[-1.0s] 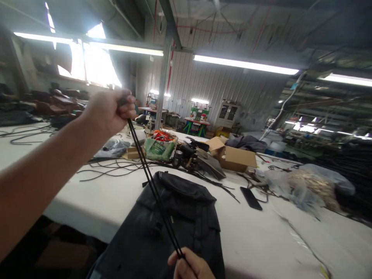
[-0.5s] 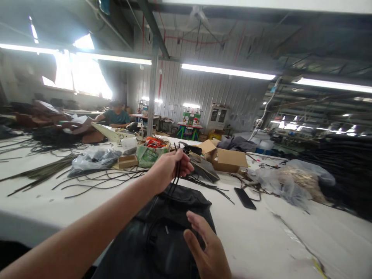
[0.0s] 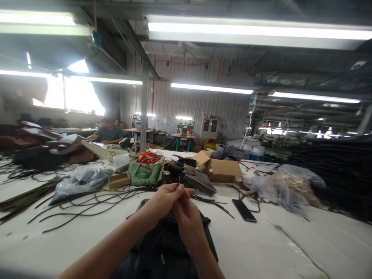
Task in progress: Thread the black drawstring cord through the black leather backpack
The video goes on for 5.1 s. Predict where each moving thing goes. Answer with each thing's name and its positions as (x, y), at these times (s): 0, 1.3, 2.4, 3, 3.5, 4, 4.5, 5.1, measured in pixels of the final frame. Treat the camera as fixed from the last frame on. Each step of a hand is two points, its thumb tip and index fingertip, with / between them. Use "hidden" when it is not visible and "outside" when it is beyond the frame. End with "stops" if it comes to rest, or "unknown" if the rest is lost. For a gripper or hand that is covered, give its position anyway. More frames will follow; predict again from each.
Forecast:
black drawstring cord: (173, 211) outside outside outside outside outside outside outside
black leather backpack: (166, 244) (167, 273) (166, 275) outside outside (167, 278) (165, 274) (166, 273)
left hand: (189, 184)/(187, 199) (140, 264)/(148, 264) outside outside outside outside outside outside
right hand: (172, 195)/(169, 194) outside (272, 236)/(275, 239) unknown

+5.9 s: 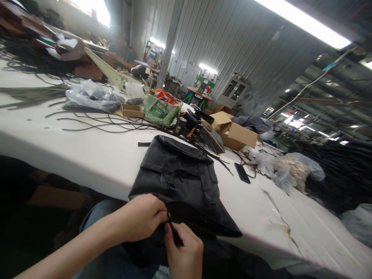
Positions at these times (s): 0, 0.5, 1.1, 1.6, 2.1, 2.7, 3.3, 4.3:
black drawstring cord: (171, 225) (168, 229) (205, 245) (207, 232) (210, 237) (210, 236) (207, 235) (208, 231)
black leather backpack: (179, 191) (180, 192) (184, 192) (191, 190) (192, 191) (191, 191) (193, 191) (200, 191)
left hand: (163, 213)/(161, 223) (162, 216)/(173, 211) (181, 229)/(187, 228) (197, 221)/(192, 229) (199, 219)/(198, 226) (197, 219)/(197, 223) (197, 218)/(197, 221) (204, 221)/(189, 225)
right hand: (169, 226)/(164, 230) (169, 230)/(162, 230) (217, 236)/(200, 248) (213, 228)/(206, 243) (214, 247)/(210, 238) (214, 247)/(210, 238) (211, 246)/(206, 238) (212, 243)/(208, 234)

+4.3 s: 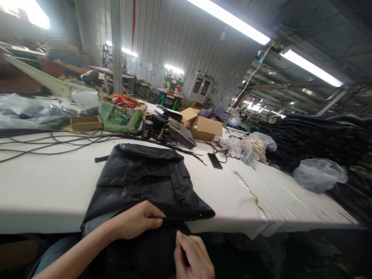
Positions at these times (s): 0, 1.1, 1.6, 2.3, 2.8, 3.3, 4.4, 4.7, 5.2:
black drawstring cord: (177, 232) (171, 230) (152, 203) (165, 198) (146, 191) (148, 174) (140, 154) (141, 153) (149, 154)
black leather backpack: (144, 198) (145, 197) (153, 185) stops
left hand: (167, 224)/(153, 234) (170, 225)/(169, 230) (155, 161)/(149, 170) (193, 143)/(179, 157) (154, 161)/(154, 153) (141, 147)/(147, 137) (146, 148)/(161, 151) (149, 150)/(162, 155) (153, 145)/(161, 149)
right hand: (183, 243)/(175, 235) (176, 234)/(172, 241) unknown

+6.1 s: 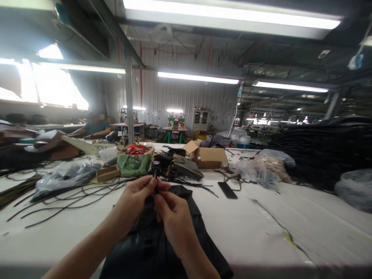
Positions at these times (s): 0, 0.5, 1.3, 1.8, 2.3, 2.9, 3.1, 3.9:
black drawstring cord: (158, 221) (178, 178) (175, 180) (173, 180) (169, 176) (122, 224) (92, 243) (140, 227)
left hand: (161, 177)/(164, 186) (164, 96)/(169, 107) (164, 95)/(171, 114) (171, 133)/(174, 144) (177, 137)/(172, 144) (124, 156)/(128, 162) (112, 182)/(119, 185) (121, 209)/(130, 196)
right hand: (155, 194)/(150, 202) (167, 132)/(165, 136) (164, 132)/(164, 141) (165, 138)/(167, 146) (162, 139)/(163, 151) (224, 163)/(222, 164) (226, 186)/(230, 191) (136, 187)/(139, 177)

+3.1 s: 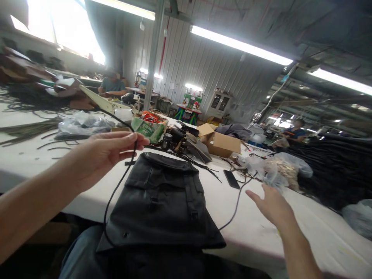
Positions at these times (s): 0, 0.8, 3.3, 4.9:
black drawstring cord: (117, 188) (165, 188) (117, 236) hidden
black leather backpack: (162, 208) (162, 208) (164, 206) (168, 203)
left hand: (139, 135)/(145, 141) (149, 165)/(155, 156) (111, 243)/(111, 233) unknown
right hand: (249, 175)/(249, 180) (165, 148)/(166, 140) (129, 223)/(120, 228) (124, 230)/(126, 240)

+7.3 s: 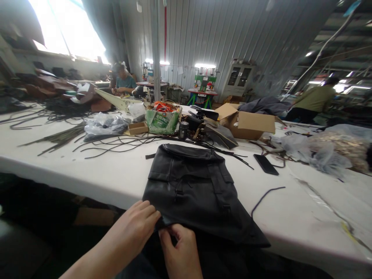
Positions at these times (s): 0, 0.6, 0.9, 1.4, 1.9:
left hand: (155, 220)/(155, 230) (152, 220)/(155, 230) (154, 219)/(156, 230) (156, 220)/(161, 229) (161, 218)/(162, 224)

